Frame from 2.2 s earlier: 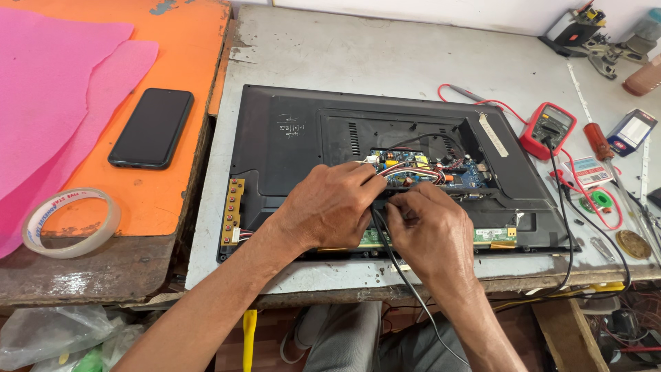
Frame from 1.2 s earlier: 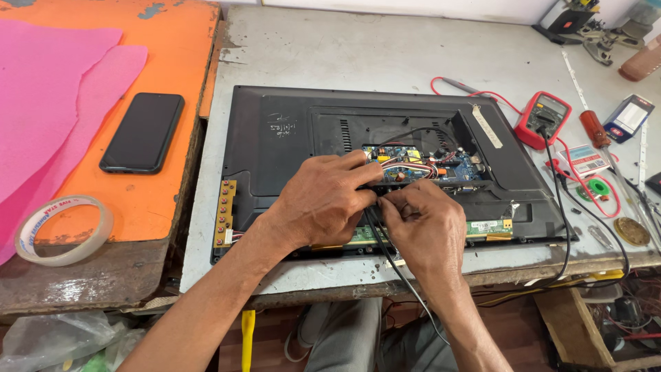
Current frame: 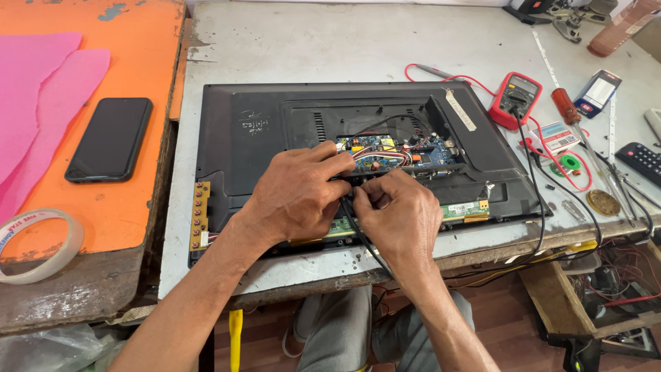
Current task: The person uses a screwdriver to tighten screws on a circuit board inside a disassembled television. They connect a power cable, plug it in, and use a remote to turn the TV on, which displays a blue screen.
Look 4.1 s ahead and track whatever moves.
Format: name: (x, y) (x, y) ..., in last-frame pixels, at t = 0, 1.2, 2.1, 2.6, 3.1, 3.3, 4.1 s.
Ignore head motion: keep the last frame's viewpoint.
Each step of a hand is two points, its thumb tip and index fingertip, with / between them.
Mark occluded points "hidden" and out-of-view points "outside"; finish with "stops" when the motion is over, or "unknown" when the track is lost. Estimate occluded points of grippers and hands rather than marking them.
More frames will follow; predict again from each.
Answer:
long screwdriver with orange handle: (587, 146) (576, 145) (559, 131) (519, 100) (475, 92) (466, 94) (429, 109)
black power cable: (387, 271) (382, 272) (392, 285) (397, 301) stops
left hand: (328, 200)/(332, 199) (321, 199)/(336, 190) (321, 204)/(336, 196) (317, 214)/(334, 205) stops
right hand: (358, 191)/(367, 193) (575, 164)/(583, 167) (615, 114)/(616, 111) (440, 132)/(449, 117) (409, 131)/(417, 120) (405, 131)/(412, 119) (373, 143)/(391, 131)

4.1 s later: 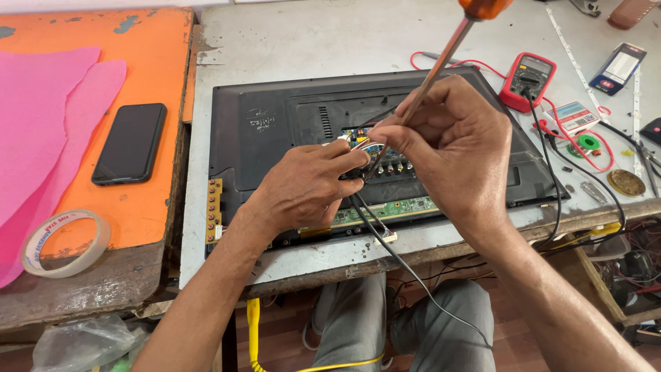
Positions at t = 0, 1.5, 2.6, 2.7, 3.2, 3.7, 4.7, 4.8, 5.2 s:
long screwdriver with orange handle: (436, 70) (427, 61) (633, 88) (611, 108) (593, 120) (588, 129) stops
black power cable: (418, 281) (416, 282) (400, 282) (403, 281) (403, 294) (418, 317) (410, 294) (410, 293) (408, 286)
short wire bundle with white connector: (386, 232) (386, 232) (386, 232) (386, 232) (386, 232) (401, 261) (393, 225) (388, 223) (387, 215)
left hand: (333, 196)/(348, 190) (333, 196)/(348, 190) (318, 197)/(326, 198) (325, 207)/(328, 204) (355, 221)/(370, 213) (358, 230)/(360, 229) (308, 172)/(314, 164) (303, 167)/(315, 155) (313, 173)/(314, 160)
right hand: (385, 120)/(403, 107) (381, 127)/(373, 112) (624, 127)/(632, 120) (613, 137)/(616, 131) (594, 136)/(598, 128) (392, 258)/(396, 238) (398, 225)/(396, 214) (395, 227)/(394, 216) (394, 215)/(397, 206)

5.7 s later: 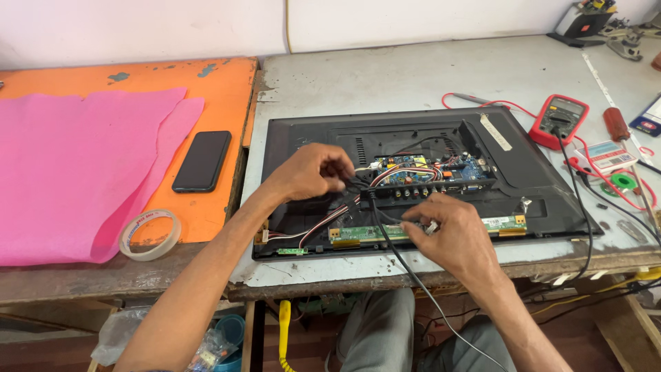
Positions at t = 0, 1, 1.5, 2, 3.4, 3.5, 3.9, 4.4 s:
black power cable: (426, 291) (431, 306) stops
short wire bundle with white connector: (403, 221) (381, 216) (391, 248) (378, 236) (399, 230) (399, 230) (396, 229) (392, 226)
left hand: (342, 185)/(348, 178) (393, 146)/(382, 146) (376, 133)/(373, 142) (386, 120)/(382, 117) (379, 193)/(385, 182) (358, 162)/(361, 155) (377, 148)/(369, 149) (379, 135)/(369, 139)
right hand: (405, 226)/(406, 216) (384, 220)/(390, 217) (406, 235)/(405, 218) (395, 245)/(399, 238) (417, 228)/(409, 217) (418, 229)/(409, 219) (412, 227)/(403, 216) (405, 222)/(401, 214)

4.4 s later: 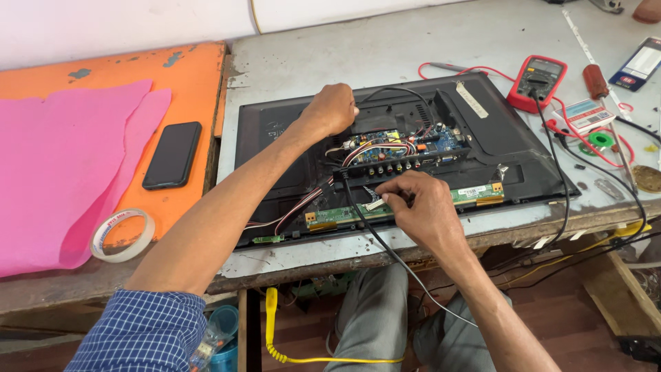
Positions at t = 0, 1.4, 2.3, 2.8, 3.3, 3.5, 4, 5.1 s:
left hand: (358, 111)/(348, 116) (359, 205)/(380, 201) (361, 207)/(375, 193) (357, 206)/(387, 197) (361, 205)/(387, 199) (363, 204)/(386, 198) (369, 201)/(373, 192) (367, 200)/(371, 198)
right hand: (386, 196)/(381, 188) (389, 202)/(390, 196) (389, 205)/(389, 194) (389, 201)/(393, 193) (404, 212)/(406, 200) (396, 221)/(403, 204) (396, 217)/(400, 199) (391, 215)/(397, 195)

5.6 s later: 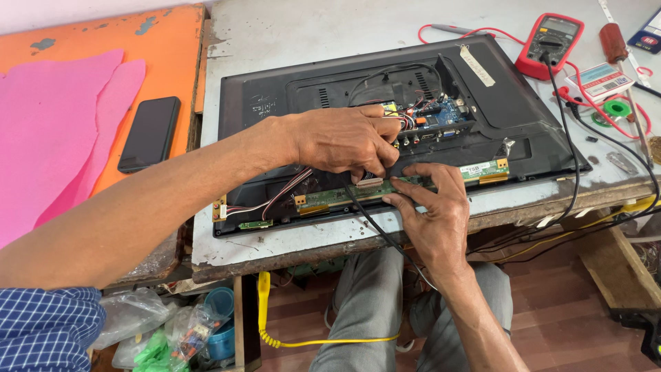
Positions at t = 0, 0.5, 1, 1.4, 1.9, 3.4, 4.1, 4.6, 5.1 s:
black power cable: (415, 267) (415, 267) (415, 267) (415, 267) (381, 247) (312, 368) outside outside outside
short wire bundle with white connector: (369, 180) (368, 179) (367, 181) (373, 180) (356, 212) stops
left hand: (361, 187)/(367, 180) (359, 187)/(366, 179) (359, 184)/(359, 185) (370, 179)/(403, 171) (318, 243)/(350, 211) (13, 209)/(44, 211) outside outside outside
right hand: (386, 199)/(392, 177) (385, 197)/(391, 176) (384, 197)/(390, 177) (395, 200)/(401, 181) (370, 235)/(369, 217) (656, 353)/(653, 327) (611, 280)/(607, 270) (576, 266)/(566, 266) (574, 258)/(565, 258)

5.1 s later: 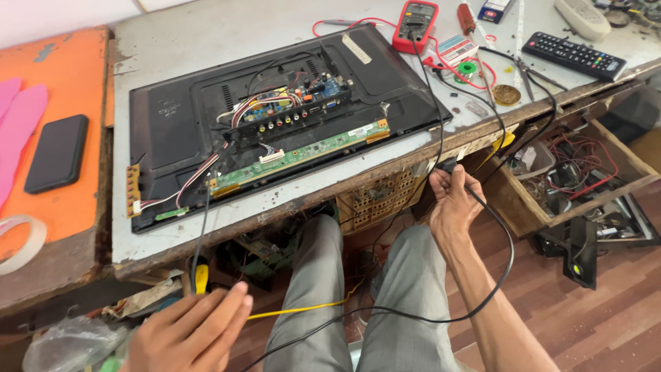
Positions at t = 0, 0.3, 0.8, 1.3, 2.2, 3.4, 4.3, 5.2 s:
black flat-screen television: (283, 116) (283, 116) (283, 116) (283, 116) (277, 105) (235, 14) (188, 20) (234, 7)
black power cable: (377, 308) (344, 330) (196, 368) stops
black remote control: (573, 56) (573, 56) (573, 56) (573, 56) (573, 56) (573, 56) (573, 56) (531, 41)
left hand: (224, 322)/(240, 299) (200, 305)/(217, 288) (163, 247)/(141, 224) (172, 236)/(122, 228) (162, 218)/(115, 210) (31, 59)/outside (182, 11)/(174, 15) (211, 5)/outside
right hand: (462, 168)/(459, 172) (445, 167)/(448, 171) (481, 219)/(491, 211) (393, 144)/(437, 93) (401, 137)/(450, 83) (234, 22)/(231, 4) (214, 5)/outside (517, 60)/(522, 41)

